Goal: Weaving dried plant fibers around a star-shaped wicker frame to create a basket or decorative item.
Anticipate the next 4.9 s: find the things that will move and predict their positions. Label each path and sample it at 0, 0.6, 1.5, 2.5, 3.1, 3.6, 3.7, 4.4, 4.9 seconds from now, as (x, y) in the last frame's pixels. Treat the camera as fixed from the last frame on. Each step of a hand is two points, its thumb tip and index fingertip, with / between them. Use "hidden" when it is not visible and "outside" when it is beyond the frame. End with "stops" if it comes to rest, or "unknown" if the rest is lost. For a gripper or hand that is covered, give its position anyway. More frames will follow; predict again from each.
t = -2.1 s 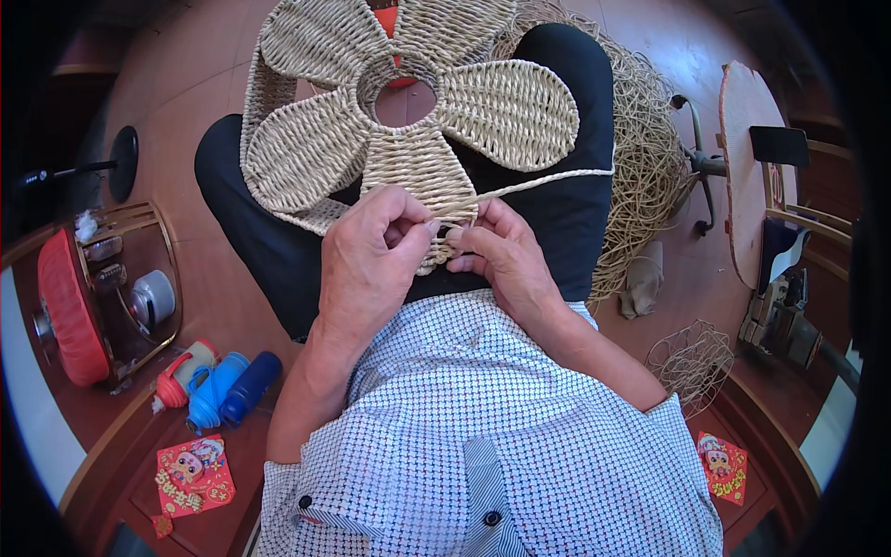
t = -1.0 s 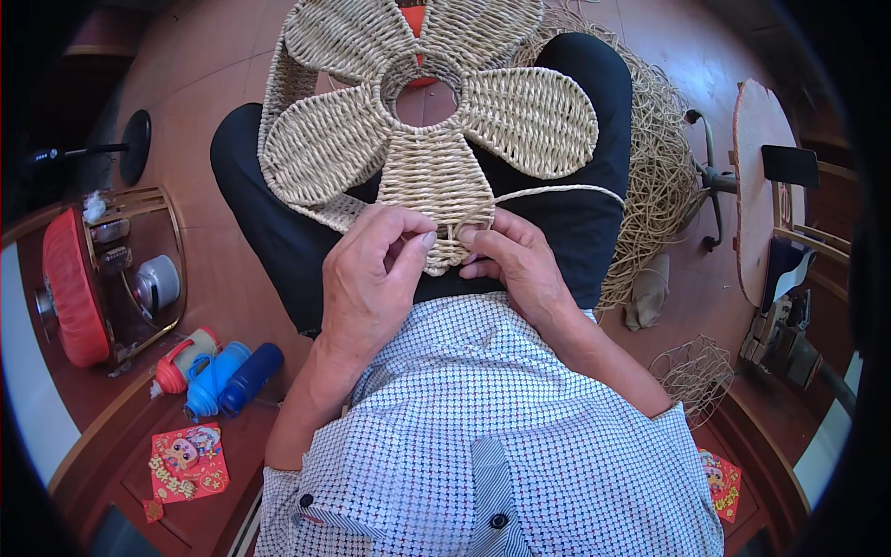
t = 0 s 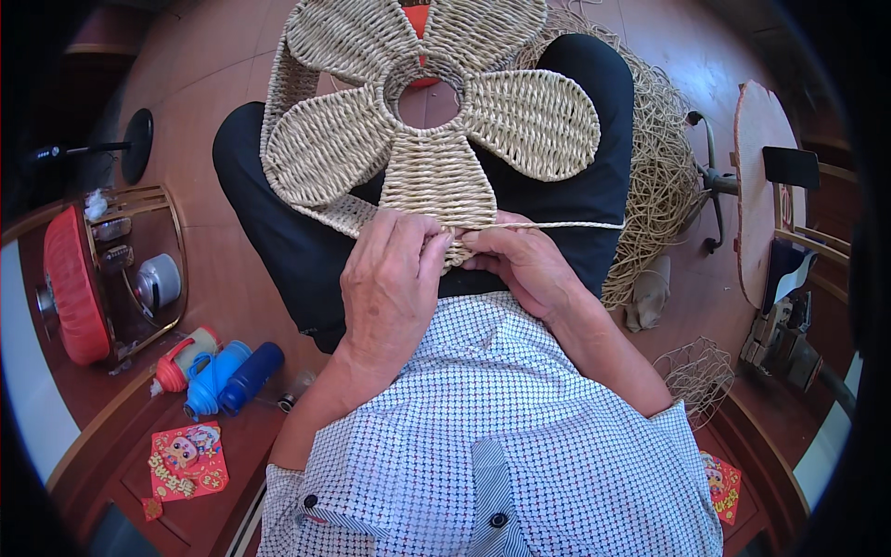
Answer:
long twisted fiber strand: (522, 226) (514, 227) (397, 189) (421, 211) (434, 205) (419, 219) (417, 219) (429, 228) (308, 253)
left hand: (438, 237)/(430, 232) (435, 242)/(429, 235) (320, 130)/(324, 119) (385, 244)/(372, 188) (393, 243)/(387, 189) (390, 253)/(375, 244) (383, 251)/(370, 250) (328, 253)/(327, 238) (147, 279)/(158, 278)
right hand: (471, 234)/(455, 221) (481, 258)/(496, 252) (428, 281)/(413, 240) (422, 273)/(413, 240) (429, 269)/(430, 241) (425, 267)/(441, 253) (424, 268)/(440, 256) (425, 299)/(418, 285) (383, 293)/(353, 242)

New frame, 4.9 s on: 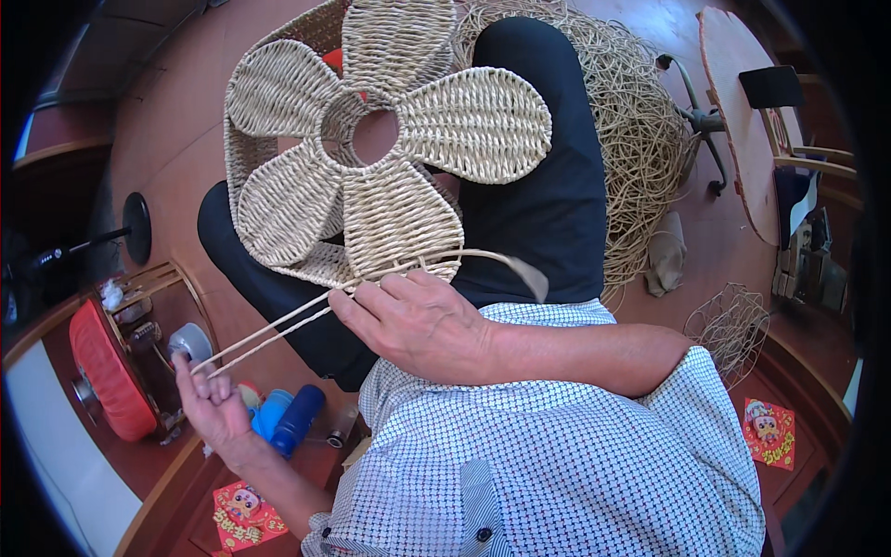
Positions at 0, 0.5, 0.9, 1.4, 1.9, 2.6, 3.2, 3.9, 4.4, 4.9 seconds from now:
long twisted fiber strand: (313, 302) (234, 352) (256, 331) (328, 306) (340, 288) (317, 271) (327, 286) (365, 300) (358, 295) (369, 285)
left hand: (172, 359)/(181, 356) (106, 390)/(110, 384) (209, 321)/(215, 314) (378, 308)/(374, 287) (383, 307)/(385, 274) (350, 290)/(331, 242) (361, 277)/(354, 209) (363, 318)/(351, 288) (330, 347)/(280, 287) (291, 337)/(284, 326)
right hand: (381, 331)/(340, 291) (366, 313)/(363, 304) (390, 269)/(399, 260) (414, 255)/(424, 252) (418, 266)/(423, 253) (417, 276)/(415, 267) (413, 280)/(415, 268) (417, 280)/(417, 253) (424, 280)/(411, 244) (432, 272)/(419, 241)

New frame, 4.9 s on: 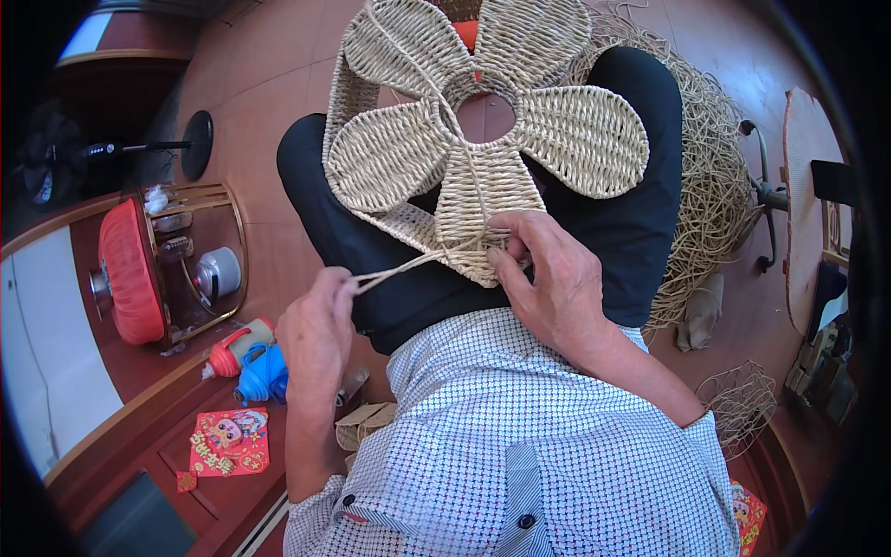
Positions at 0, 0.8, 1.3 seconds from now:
long twisted fiber strand: (434, 255) (359, 271) (301, 307)
left hand: (343, 283)/(339, 270) (281, 289)/(274, 280) (160, 328)/(164, 323)
right hand: (504, 258)/(503, 226) (531, 248)/(548, 231) (509, 253)/(501, 216)

